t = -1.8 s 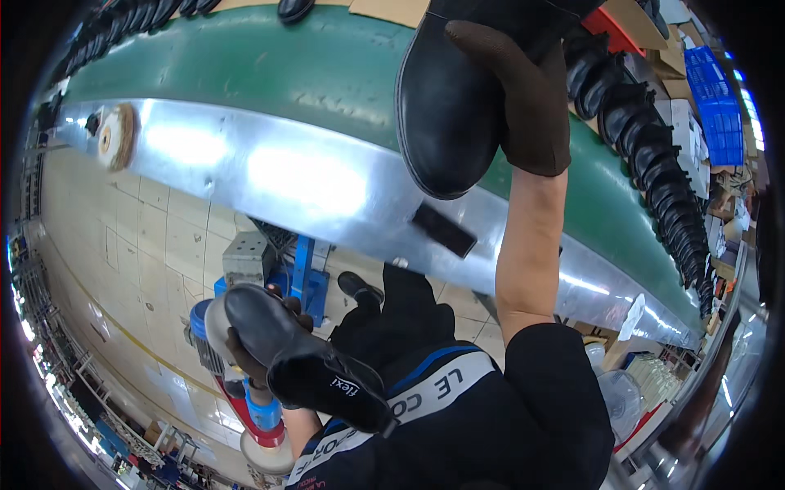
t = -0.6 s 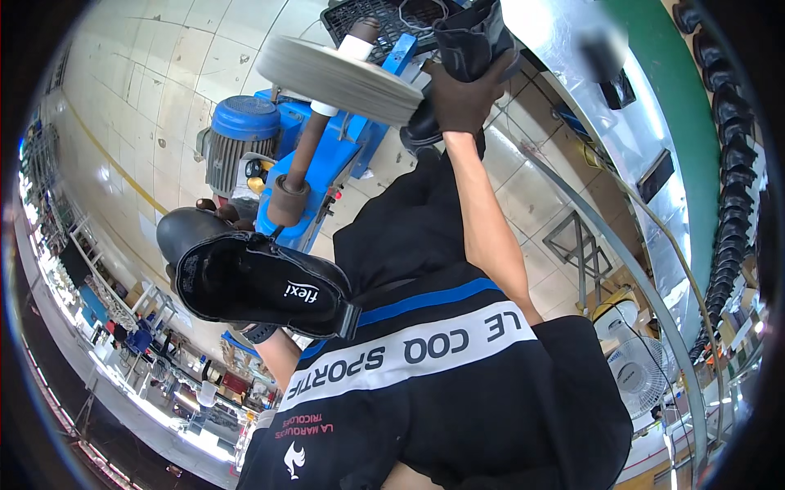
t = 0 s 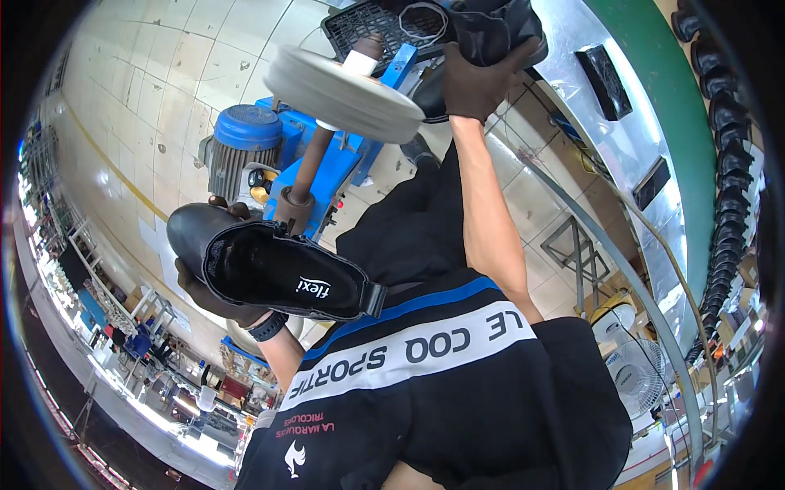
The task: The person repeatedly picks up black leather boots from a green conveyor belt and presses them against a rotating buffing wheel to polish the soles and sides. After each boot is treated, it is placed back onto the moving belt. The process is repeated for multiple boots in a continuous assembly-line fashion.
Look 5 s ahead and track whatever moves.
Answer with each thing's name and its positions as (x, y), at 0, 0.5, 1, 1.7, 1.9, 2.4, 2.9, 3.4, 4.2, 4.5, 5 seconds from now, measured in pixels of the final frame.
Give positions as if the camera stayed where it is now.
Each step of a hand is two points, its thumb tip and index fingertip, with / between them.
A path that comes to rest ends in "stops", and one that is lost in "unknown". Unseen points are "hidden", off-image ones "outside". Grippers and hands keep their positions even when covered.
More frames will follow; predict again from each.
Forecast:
black leather ankle boot: (481, 49) (479, 91) (470, 84) hidden hidden hidden hidden hidden hidden hidden hidden
black leather ankle boot: (267, 263) (270, 255) (272, 252) (321, 88) (436, 27) (421, 26) (518, 44) (518, 187) (460, 124) (469, 181) (427, 166)
left hand: (182, 261)/(214, 205) (179, 254)/(210, 198) (183, 252)/(210, 199) (174, 64)/(247, 3) outside outside outside (411, 146)/(457, 131) (372, 106)/(399, 90) (430, 147)/(425, 125) (402, 120)/(418, 113)
right hand: (453, 46)/(536, 48) (452, 90)/(499, 75) (440, 89)/(498, 67) unknown

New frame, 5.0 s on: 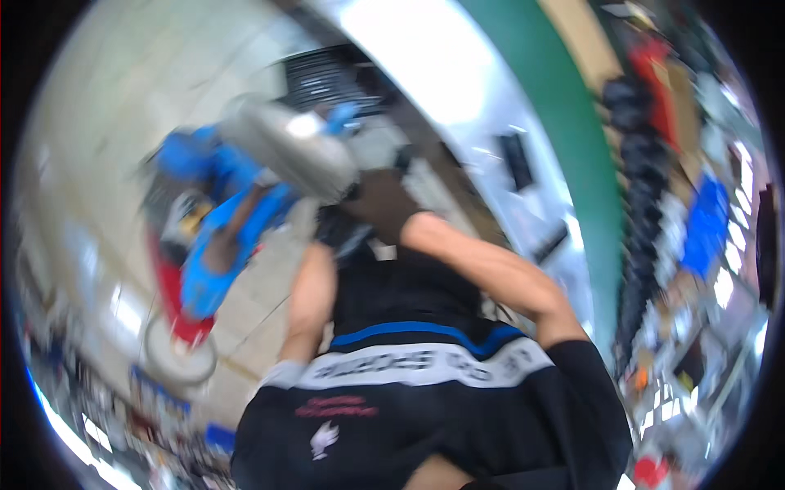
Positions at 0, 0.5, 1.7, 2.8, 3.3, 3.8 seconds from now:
black leather ankle boot: (347, 223) (370, 208) (386, 191) (378, 218) (374, 171) (369, 186)
left hand: (331, 177)/(346, 172) (343, 193)/(346, 180) (322, 168)/(334, 154) (338, 201)/(339, 188) (351, 235)/(345, 199) (342, 197)/(377, 199)
right hand: (366, 226)/(345, 209) (409, 258)/(407, 205) (390, 228)/(389, 210) (415, 239)/(397, 202) (410, 150)/(405, 150) (390, 124)/(399, 126)

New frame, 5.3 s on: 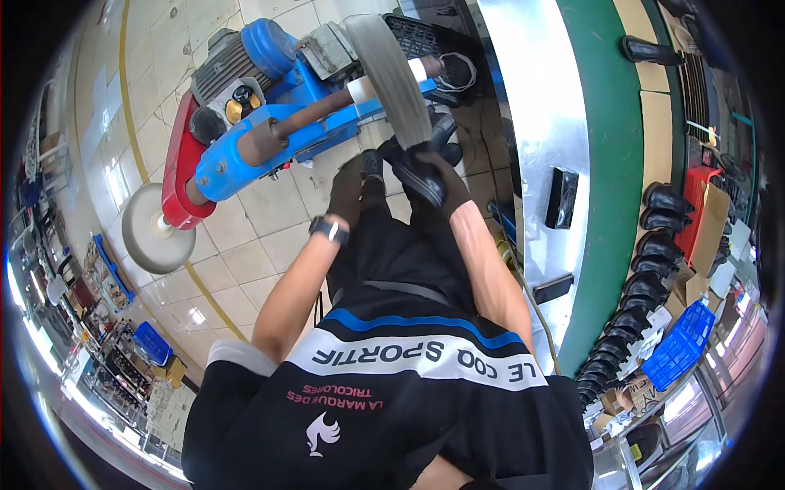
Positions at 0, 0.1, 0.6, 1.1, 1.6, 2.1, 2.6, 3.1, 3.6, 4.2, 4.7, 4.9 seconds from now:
black leather ankle boot: (417, 169) (416, 165) (394, 185) (424, 178) (420, 195) (406, 192) (431, 187) (416, 186) (419, 187) (405, 187) (414, 205) (431, 196)
left hand: (368, 154)/(380, 162) (372, 134)/(392, 143) (370, 170)/(391, 166) (402, 131)/(401, 127) (377, 154)/(385, 161) (360, 159)/(369, 166) (392, 147)/(391, 149) (377, 149)/(383, 152) (382, 154)/(382, 158) (378, 154)/(398, 151) (386, 129)/(408, 138) (411, 156)/(416, 133)
right hand: (419, 156)/(407, 164) (418, 150)/(406, 160) (392, 181)/(388, 193) (417, 178)/(405, 186) (410, 225)/(417, 200) (400, 219)/(406, 196) (420, 217)/(425, 196) (404, 213)/(413, 190) (415, 222)/(415, 200) (408, 236)/(437, 186) (430, 226)/(439, 189) (449, 218)/(441, 195)

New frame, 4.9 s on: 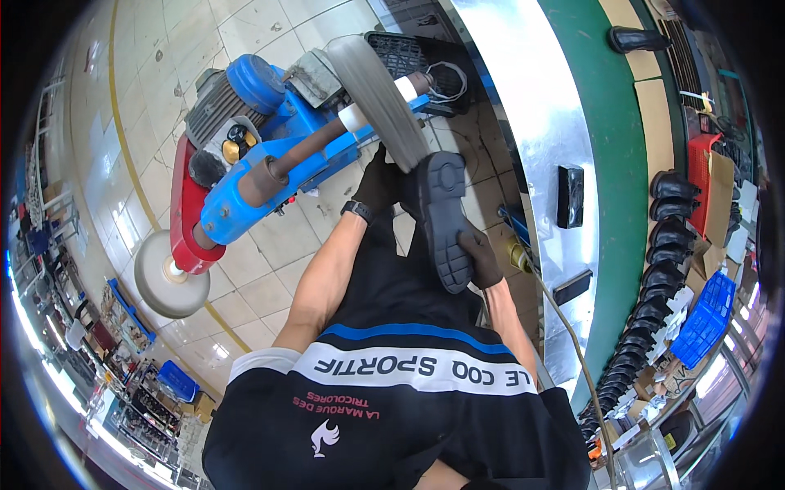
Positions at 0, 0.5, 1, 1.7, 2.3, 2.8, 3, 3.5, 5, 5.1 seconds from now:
black leather ankle boot: (439, 214) (431, 219) (446, 210) (425, 202) (398, 167) (580, 215) (667, 170) (670, 152) (672, 161) (672, 161)
black leather ankle boot: (638, 40) (638, 40) (638, 40) (638, 40) (638, 40) (638, 40) (638, 40) (638, 40) (510, 265) (505, 257)
left hand: (415, 176)/(417, 152) (407, 185)/(407, 166) (412, 182)/(410, 154) (390, 194)/(391, 171) (369, 175)/(375, 165) (480, 184)/(489, 179) (503, 99)/(548, 115) (484, 139)/(486, 147) (417, 217)/(444, 223) (412, 194)/(444, 206)
right hand: (460, 235)/(449, 212) (454, 232)/(444, 217) (480, 231)/(458, 219) (463, 199)/(427, 208) (405, 145)/(387, 150) (556, 211)/(560, 202) (641, 197)/(639, 191) (631, 146)/(627, 158) (546, 307)/(530, 272) (528, 309)/(515, 272)

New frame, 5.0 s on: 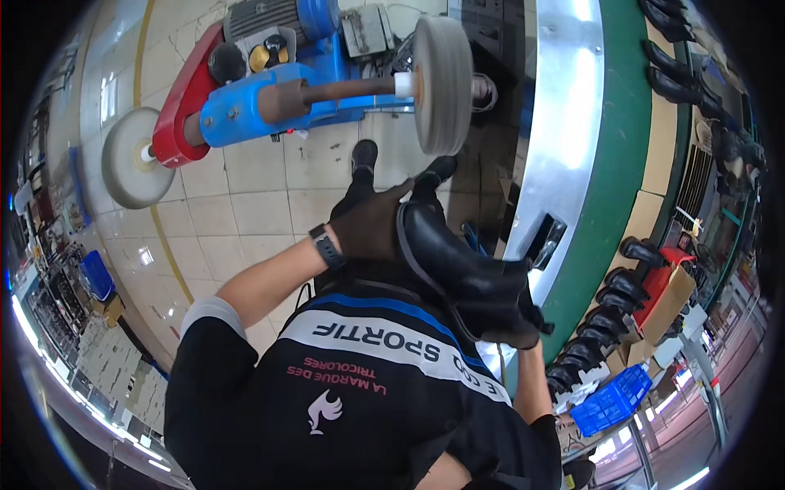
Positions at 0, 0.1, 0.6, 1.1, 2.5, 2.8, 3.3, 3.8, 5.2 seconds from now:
black leather ankle boot: (472, 276) (469, 267) (458, 184) (443, 225) (411, 164) (417, 176) (422, 182) (438, 197) (423, 207)
left hand: (422, 199)/(438, 214) (421, 176)/(443, 199) (407, 98)/(443, 110) (418, 129)/(452, 149) (358, 121)/(367, 118) (395, 122)/(392, 124) (488, 179)/(489, 176) (399, 160)/(407, 162) (405, 157)/(414, 148)
right hand: (497, 325)/(492, 289) (479, 321)/(478, 283) (460, 190)/(444, 179) (434, 279)/(462, 233) (456, 161)/(431, 165) (457, 174)/(437, 179) (395, 195)/(411, 165) (442, 201)/(429, 195) (441, 257)/(454, 197)

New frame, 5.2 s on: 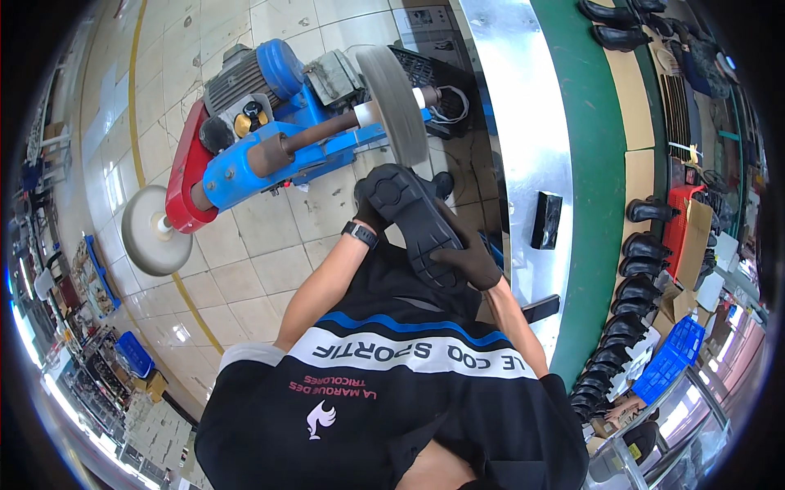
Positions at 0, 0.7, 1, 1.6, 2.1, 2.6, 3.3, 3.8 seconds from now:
black leather ankle boot: (415, 220) (436, 183) (430, 207) (415, 176) (414, 191) (618, 161) (648, 188) (648, 188)
black leather ankle boot: (621, 38) (621, 38) (621, 38) (621, 38) (621, 38) (621, 38) (621, 43) (635, 84)
left hand: (390, 181)/(397, 171) (409, 165)/(417, 147) (393, 180)/(401, 173) (390, 172)/(396, 163) (386, 203)/(390, 193) (449, 122)/(457, 118) (327, 255)/(325, 252) (510, 165)/(502, 155)
right hand: (436, 258)/(437, 202) (470, 197)/(429, 187) (470, 221)/(426, 211) (443, 169)/(418, 168) (458, 181)/(470, 177) (632, 197)/(624, 193) (607, 36)/(619, 62) (609, 79)/(621, 75)

